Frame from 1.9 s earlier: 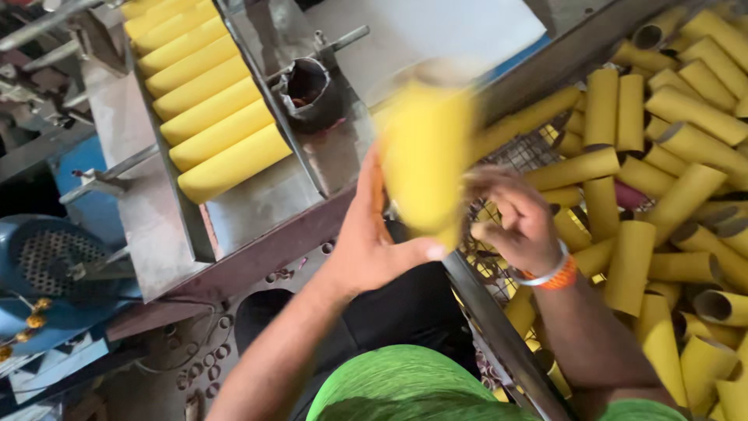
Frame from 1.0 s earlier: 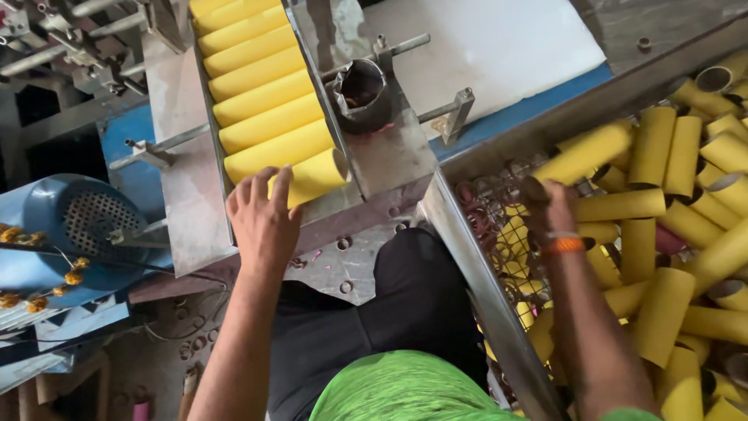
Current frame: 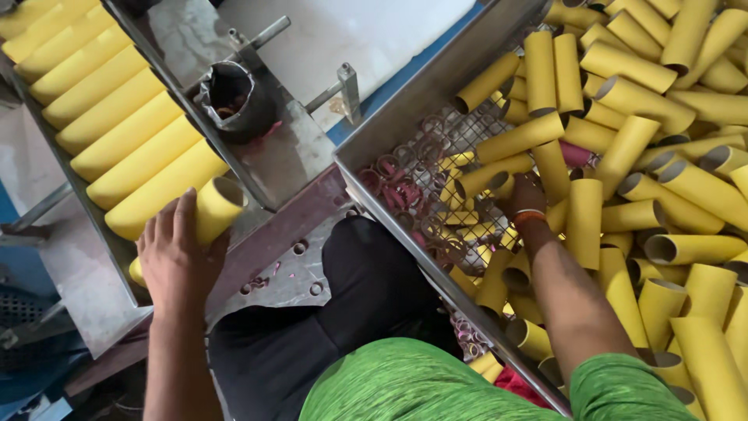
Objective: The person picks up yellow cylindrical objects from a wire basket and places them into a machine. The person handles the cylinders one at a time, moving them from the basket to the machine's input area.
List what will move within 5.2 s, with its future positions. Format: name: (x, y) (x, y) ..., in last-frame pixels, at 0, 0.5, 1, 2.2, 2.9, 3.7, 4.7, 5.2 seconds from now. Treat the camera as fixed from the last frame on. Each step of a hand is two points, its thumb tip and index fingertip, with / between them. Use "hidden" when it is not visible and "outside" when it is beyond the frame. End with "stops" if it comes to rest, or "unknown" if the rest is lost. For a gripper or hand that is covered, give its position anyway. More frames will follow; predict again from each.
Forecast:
yellow cardboard tube: (196, 225) (142, 157) (142, 157) (142, 157) (142, 157) (142, 157) hidden hidden
yellow cardboard tube: (510, 189) (395, 196) (214, 241) (148, 191) (148, 191) (148, 191) (148, 191) hidden
yellow cardboard tube: hidden hidden hidden (209, 259) (145, 222) stops
yellow cardboard tube: hidden hidden hidden (490, 213) (158, 403) (212, 248) (122, 282) (122, 282)
yellow cardboard tube: hidden hidden hidden hidden hidden hidden (499, 188) (234, 250)
left hand: (226, 233)/(189, 191) (425, 260)/(362, 165) (242, 256)/(209, 212) (256, 261)/(229, 215) (348, 285)/(295, 205) (232, 244)/(194, 213) (294, 226)/(248, 188) (271, 251)/(218, 203)
right hand: (493, 198)/(511, 179) (449, 215)/(447, 159) (453, 182)/(453, 165) (502, 234)/(516, 210) (359, 271)/(344, 221) (497, 274)/(509, 248) (509, 225)/(521, 157) (502, 224)/(513, 189)

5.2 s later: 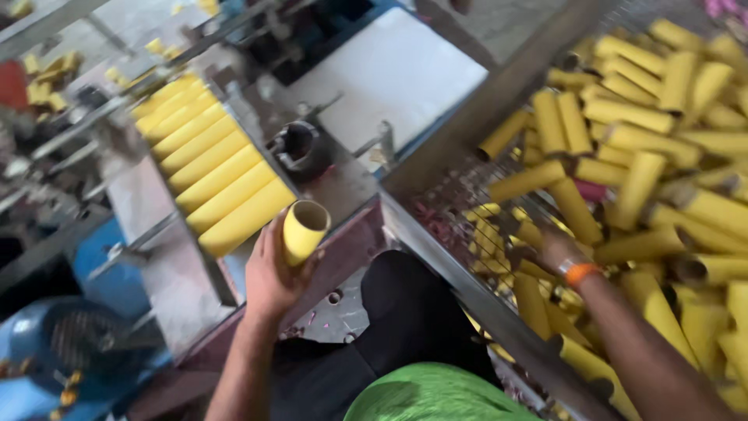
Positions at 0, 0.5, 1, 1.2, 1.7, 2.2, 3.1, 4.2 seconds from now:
yellow cardboard tube: (297, 239) (267, 244) (239, 204) (239, 204) (239, 204) (239, 204) (239, 204) hidden
yellow cardboard tube: hidden (532, 275) (441, 217) (362, 258) (269, 237) (246, 225) stops
yellow cardboard tube: hidden hidden hidden hidden hidden (455, 209) (262, 238) (234, 205)
left hand: (319, 253)/(283, 211) (290, 252)/(269, 220) (373, 257)/(333, 203) (395, 273)/(353, 220) (292, 243)/(267, 209) (421, 274)/(380, 206) (284, 243)/(258, 209) (293, 262)/(270, 224)
right hand: (520, 251)/(528, 219) (536, 294)/(542, 266) (447, 247)/(445, 217) (417, 269)/(410, 244) (521, 307)/(536, 270) (460, 227)/(484, 155) (548, 324)/(544, 299) (532, 304)/(543, 285)

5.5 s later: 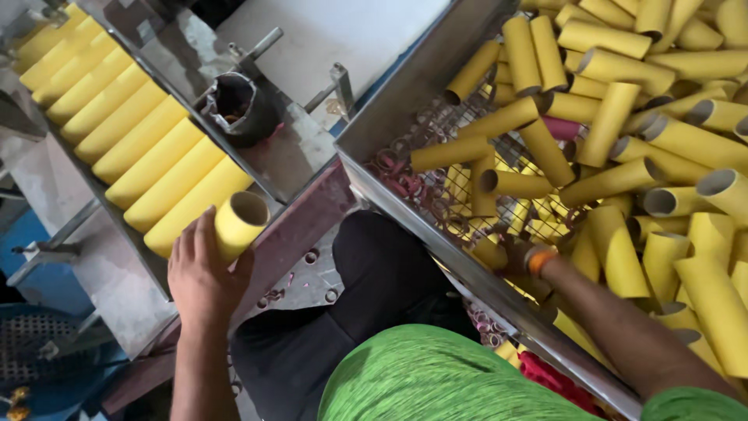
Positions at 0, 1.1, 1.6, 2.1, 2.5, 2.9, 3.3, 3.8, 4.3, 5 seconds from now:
yellow cardboard tube: (229, 234) (171, 206) (171, 206) (171, 206) (171, 206) (171, 206) (171, 206) (171, 206) (171, 206) hidden
yellow cardboard tube: (489, 253) (221, 259) (203, 242) (174, 219) stops
yellow cardboard tube: hidden hidden hidden hidden (435, 146) (461, 131) (256, 140) (223, 185) (217, 188) (152, 179)
yellow cardboard tube: hidden hidden hidden hidden (432, 165) (465, 147) (285, 180) (255, 212) (247, 215) (180, 199)
left hand: (249, 245)/(209, 207) (256, 265)/(211, 227) (237, 246)/(206, 207) (266, 276)/(242, 259) (327, 294)/(312, 268) (328, 281)/(308, 253) (237, 267)/(140, 213) (253, 259)/(202, 213) (247, 245)/(204, 210) (213, 246)/(158, 210)
right hand: (491, 275)/(492, 230) (455, 190)/(459, 164) (470, 177)/(474, 154) (477, 192)/(479, 184) (474, 150)/(472, 142) (503, 116)/(496, 108) (309, 123)/(293, 91) (264, 171)/(254, 144) (253, 182)/(244, 158) (473, 164)/(477, 147)

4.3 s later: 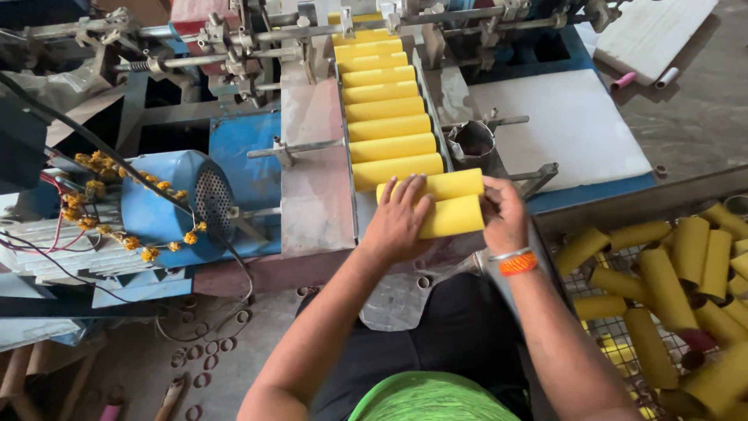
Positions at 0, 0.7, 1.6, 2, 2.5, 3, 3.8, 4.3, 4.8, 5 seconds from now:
yellow cardboard tube: (432, 187) (392, 152) (392, 152) (392, 152) (392, 152) (392, 152) hidden hidden hidden hidden
yellow cardboard tube: (437, 219) (397, 176) (397, 176) (397, 176) (397, 176) (397, 176) hidden hidden hidden hidden
yellow cardboard tube: hidden (578, 300) (560, 310) (638, 203) (452, 178) (402, 178) (391, 142) stops
yellow cardboard tube: hidden (583, 324) (559, 333) (634, 249) (453, 213) (418, 209) (468, 178) stops
yellow cardboard tube: hidden hidden hidden hidden hidden hidden (652, 272) (598, 282) (570, 282) (574, 276)
yellow cardboard tube: hidden hidden hidden hidden hidden hidden (662, 317) (662, 317) (609, 332) (617, 331)
left hand: (432, 240)/(429, 197) (404, 224)/(397, 176) (402, 210)/(396, 170) (410, 214)/(397, 173) (421, 250)/(408, 193) (397, 225)/(404, 195) (532, 286)/(542, 249) unknown
right hand: (471, 201)/(478, 182) (602, 300)/(611, 290) (580, 309)/(592, 297) (688, 227)/(703, 206) (497, 177)/(504, 159) (454, 181)/(457, 171) (531, 267)/(543, 254) (604, 297)/(620, 290) (589, 307)/(607, 300) (598, 306)/(607, 297)

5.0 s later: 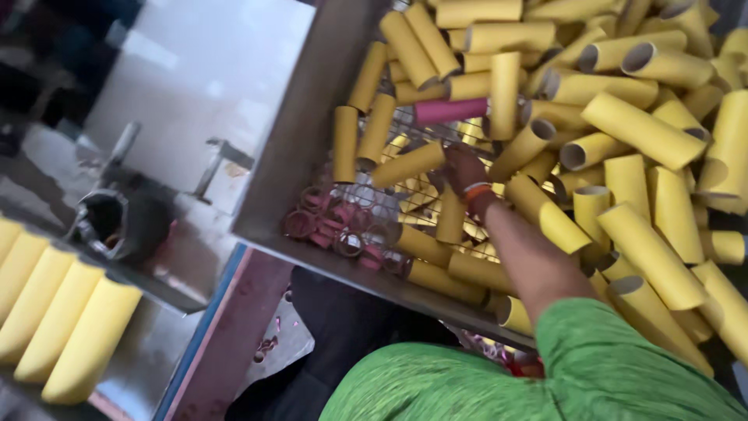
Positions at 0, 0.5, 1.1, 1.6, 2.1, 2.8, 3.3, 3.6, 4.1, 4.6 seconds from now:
yellow cardboard tube: (409, 165) (344, 126) (163, 258) (174, 317) (111, 319) stops
yellow cardboard tube: (452, 212) (335, 227) (173, 342) (88, 306) stops
yellow cardboard tube: hidden hidden hidden hidden hidden (370, 151) (372, 182) (400, 185) (257, 261) (136, 332)
yellow cardboard tube: hidden hidden hidden hidden hidden (379, 174) (387, 190) (391, 229) outside (165, 365)
left hand: (334, 353)/(284, 333) (294, 370)/(230, 351) (193, 340)/(165, 329) (198, 340)/(141, 324) (223, 323)/(186, 302) (353, 211)/(331, 207) (360, 204)/(340, 201) (372, 201)/(346, 184) (273, 307)/(209, 264) (162, 340)/(112, 329)
right hand: (444, 171)/(443, 157) (411, 114)/(416, 91) (184, 226)/(172, 206) (192, 296)/(178, 281) (416, 189)/(404, 176) (383, 158)/(388, 121) (373, 153)/(367, 131) (423, 175)/(416, 153) (335, 254)/(312, 216) (169, 282)/(147, 271)

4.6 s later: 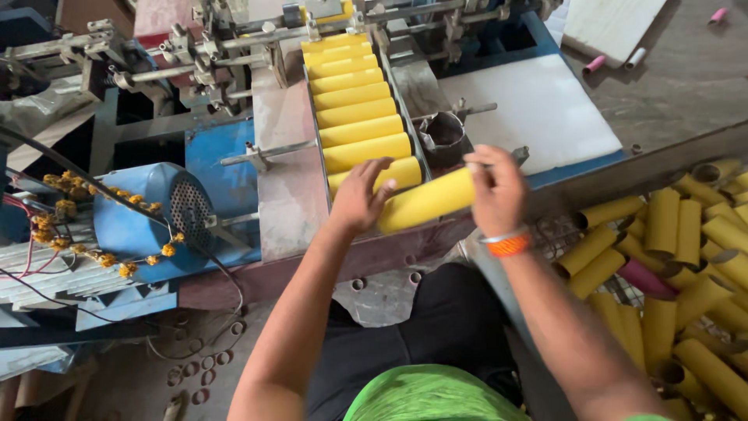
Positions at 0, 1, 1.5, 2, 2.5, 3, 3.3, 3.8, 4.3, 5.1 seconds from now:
yellow cardboard tube: (376, 177) (367, 134) (367, 134) (367, 134) (367, 134) hidden hidden hidden hidden hidden
yellow cardboard tube: (429, 199) (374, 154) (374, 154) (374, 154) (374, 154) (374, 154) hidden hidden hidden hidden
yellow cardboard tube: hidden (576, 249) (558, 254) (631, 218) (403, 170) (371, 142) stops
yellow cardboard tube: hidden (583, 271) (567, 284) (625, 260) (466, 201) (390, 194) (372, 162) stops
yellow cardboard tube: hidden hidden hidden hidden hidden hidden hidden (579, 292) (583, 283) (585, 142)
yellow cardboard tube: hidden hidden hidden hidden hidden hidden hidden (540, 361) (545, 325) (533, 195)
left hand: (400, 191)/(390, 160) (574, 264)/(568, 235) (567, 250)/(550, 236) (608, 260)/(621, 193) (411, 195)/(409, 153) (383, 213)/(380, 180) (424, 212)/(423, 174) (568, 263)/(552, 240) (567, 253)/(548, 235) (517, 243)/(520, 154)
right hand: (473, 162)/(478, 147) (566, 286)/(578, 274) (578, 250)/(592, 244) (670, 251)/(676, 244) (499, 169)/(500, 163) (424, 193)/(428, 170) (600, 240)/(607, 224) (544, 320)/(549, 301) (545, 289)/(546, 272) (570, 158)/(587, 131)

